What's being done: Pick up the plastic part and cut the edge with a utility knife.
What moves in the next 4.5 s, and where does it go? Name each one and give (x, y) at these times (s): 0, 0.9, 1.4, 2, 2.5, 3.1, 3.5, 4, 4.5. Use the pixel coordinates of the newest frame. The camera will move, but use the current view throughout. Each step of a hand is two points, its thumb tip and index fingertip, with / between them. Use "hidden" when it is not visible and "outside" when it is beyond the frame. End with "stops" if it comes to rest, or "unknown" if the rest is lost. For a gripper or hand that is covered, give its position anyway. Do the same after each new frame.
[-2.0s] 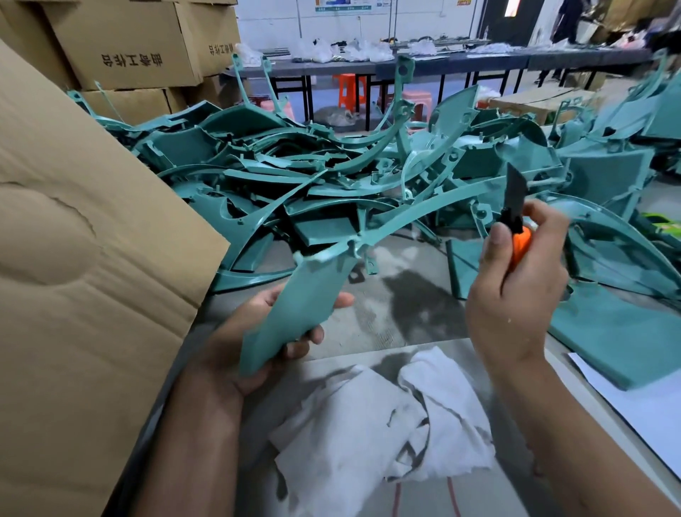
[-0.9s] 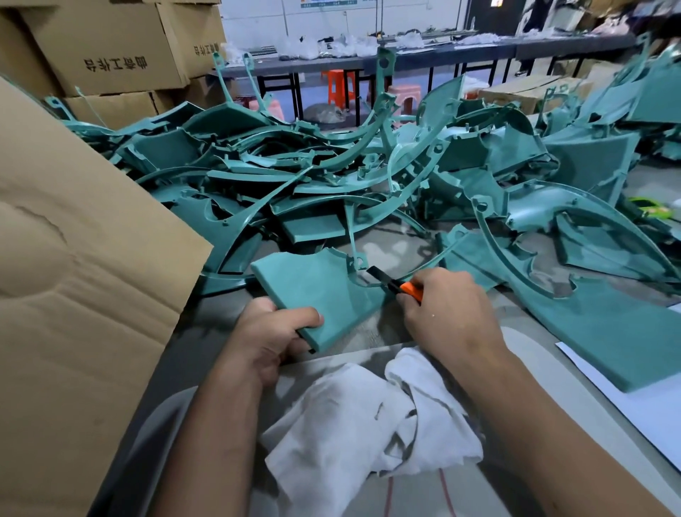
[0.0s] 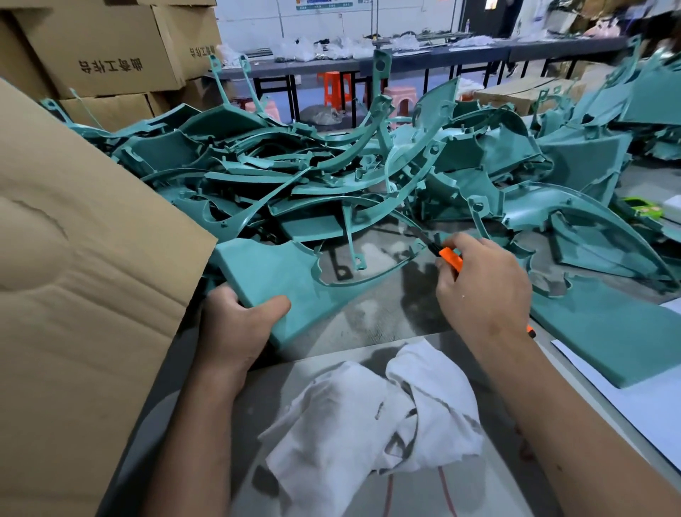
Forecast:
teal plastic part with curved arm: (279, 282) (282, 280) (310, 294) (283, 260) (279, 264) (277, 265) (275, 269) (280, 267) (271, 263)
orange utility knife: (454, 260) (441, 268) (486, 241) (483, 271) (429, 281) (429, 283) (440, 283) (439, 281) (427, 280)
left hand: (284, 303)/(284, 286) (288, 304)/(288, 282) (285, 305)/(287, 300) (282, 287)/(289, 261) (281, 292)/(286, 280) (277, 292)/(286, 273) (275, 296)/(273, 289) (279, 293)/(286, 269) (270, 289)/(276, 271)
right hand: (450, 254)/(448, 242) (451, 276)/(430, 255) (451, 226)/(467, 244) (460, 254)/(478, 270) (418, 281)/(435, 300) (419, 282)/(434, 277) (428, 284)/(438, 288) (426, 283)/(437, 287) (420, 278)/(428, 272)

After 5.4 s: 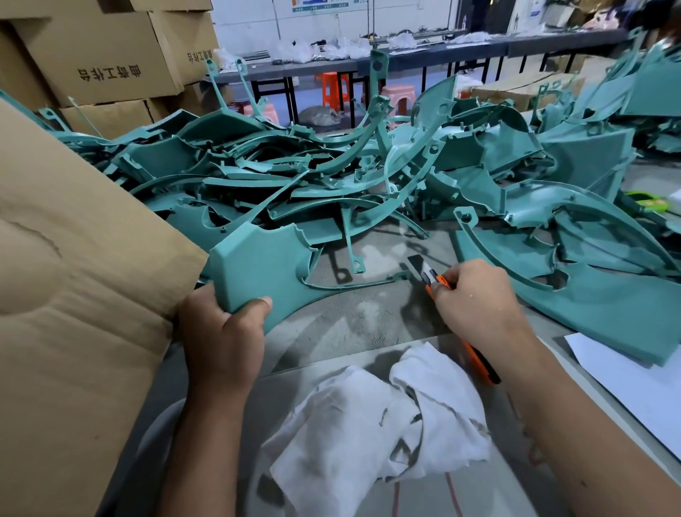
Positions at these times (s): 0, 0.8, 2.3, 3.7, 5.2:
teal plastic part with curved arm: (264, 269) (226, 253) (331, 245) (340, 313) (328, 210)
orange utility knife: (447, 298) (456, 293) (364, 284) (505, 224) (397, 279)
left hand: (269, 295)/(274, 272) (228, 276)/(220, 246) (312, 272)/(329, 278) (306, 326)/(321, 294) (314, 227)/(319, 230)
right hand: (441, 286)/(443, 301) (447, 263)/(448, 279) (359, 283)/(371, 304) (498, 221)/(507, 252) (378, 278)/(402, 301)

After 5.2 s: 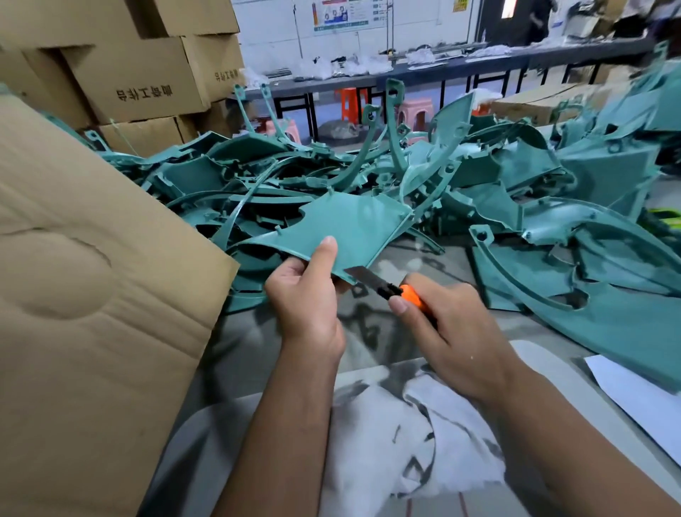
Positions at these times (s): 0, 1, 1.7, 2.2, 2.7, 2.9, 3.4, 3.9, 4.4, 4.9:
teal plastic part with curved arm: (346, 229) (336, 261) (334, 265) (335, 269) (340, 267) (340, 257) (335, 250) (327, 258) (344, 254) (342, 257)
orange utility knife: (412, 297) (405, 309) (431, 286) (459, 272) (466, 266) (392, 302) (377, 313) (417, 285) (424, 277) (457, 258)
left hand: (332, 245)/(337, 248) (323, 282)/(326, 281) (315, 287)/(318, 278) (321, 290)/(322, 279) (319, 286)/(322, 277) (317, 278)/(322, 275) (311, 274)/(310, 286) (308, 279)/(307, 271) (317, 272)/(320, 267) (312, 274)/(316, 271)
right hand: (393, 296)/(417, 319) (386, 307)/(403, 327) (411, 282)/(425, 307) (437, 268)/(453, 298) (450, 255)/(462, 287) (396, 294)/(387, 300) (360, 313)/(387, 309) (418, 274)/(420, 305) (429, 265)/(416, 291) (464, 253)/(446, 279)

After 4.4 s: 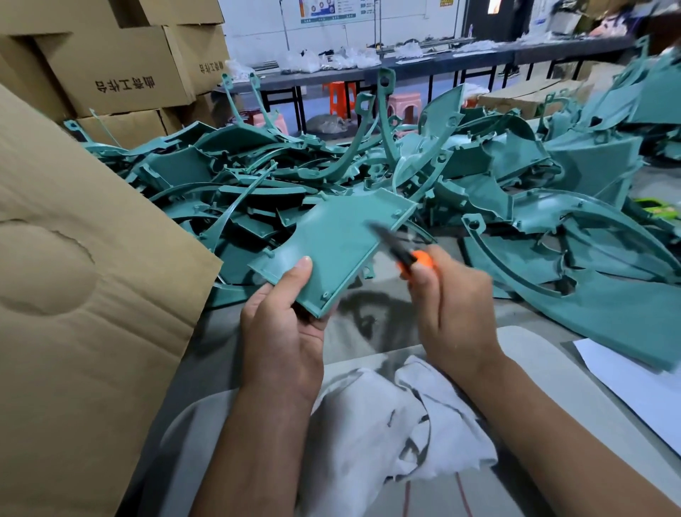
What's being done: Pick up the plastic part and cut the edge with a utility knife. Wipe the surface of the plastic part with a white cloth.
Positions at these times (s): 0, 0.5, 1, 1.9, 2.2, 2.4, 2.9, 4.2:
teal plastic part with curved arm: (338, 243) (336, 246) (345, 262) (335, 259) (372, 225) (433, 279) (337, 254) (369, 277)
orange utility knife: (419, 263) (451, 245) (468, 238) (436, 287) (507, 322) stops
white cloth: (388, 432) (388, 432) (388, 432) (388, 432) (403, 436) (428, 421) (438, 308) (422, 279)
left hand: (311, 262)/(314, 256) (306, 263)/(310, 260) (315, 278)/(317, 266) (309, 284)/(323, 281) (324, 258)/(346, 257) (389, 297)/(410, 264) (308, 271)/(311, 248) (371, 288)/(357, 255)
right hand: (423, 252)/(410, 279) (458, 240)/(439, 267) (476, 226)/(469, 267) (395, 298)/(408, 306) (379, 448)/(347, 390) (377, 388)/(353, 356) (433, 264)/(402, 264) (406, 254)/(419, 294)

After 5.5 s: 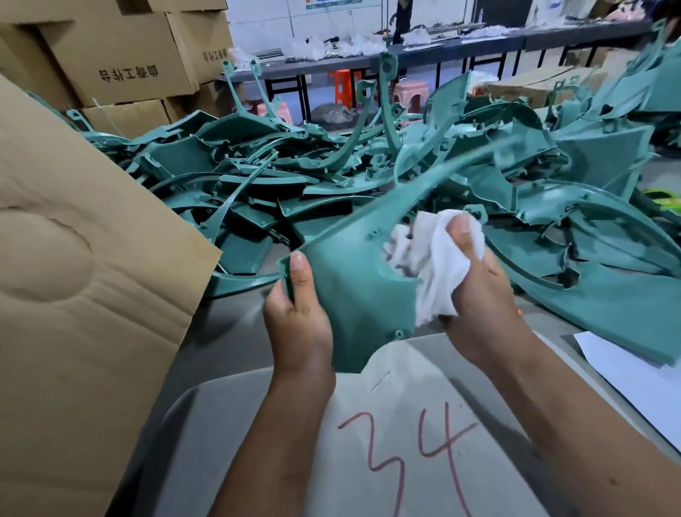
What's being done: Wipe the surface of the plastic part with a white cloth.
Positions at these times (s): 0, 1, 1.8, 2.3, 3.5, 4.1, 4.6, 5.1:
teal plastic part with curved arm: (360, 282) (360, 307) (294, 298) (304, 301) (291, 301) (305, 304) (344, 243) (416, 161)
white cloth: (434, 261) (458, 252) (489, 233) (420, 269) (543, 212) (440, 193) (394, 192) (437, 227)
left hand: (293, 254)/(322, 276) (309, 262)/(318, 315) (240, 255)/(253, 299) (250, 248)/(261, 293) (245, 243)/(261, 288) (247, 251)/(250, 296) (291, 247)/(271, 245) (379, 291)/(355, 300)
right hand: (445, 217)/(423, 241) (449, 214)/(427, 230) (507, 216)/(509, 210) (415, 238)/(435, 258) (599, 178)/(564, 205) (462, 175)/(457, 170) (408, 165)/(409, 212) (470, 186)/(455, 211)

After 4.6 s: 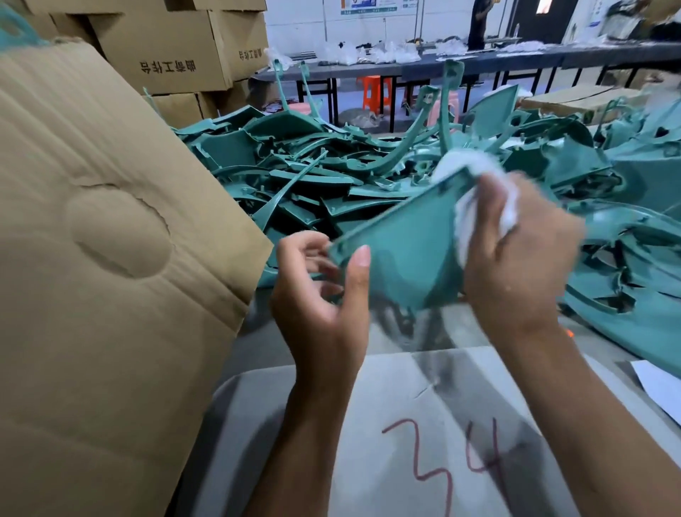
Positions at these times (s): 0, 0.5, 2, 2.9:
teal plastic part with curved arm: (413, 245) (486, 169) (445, 250) (384, 238)
white cloth: (477, 197) (503, 238) (537, 249) (477, 325)
left hand: (359, 245)/(335, 241) (435, 297)/(407, 304) (411, 280)/(425, 278) (320, 229)/(337, 268)
right hand: (493, 171)/(480, 220) (537, 198)/(522, 222) (546, 232)/(519, 260) (536, 208)/(495, 270)

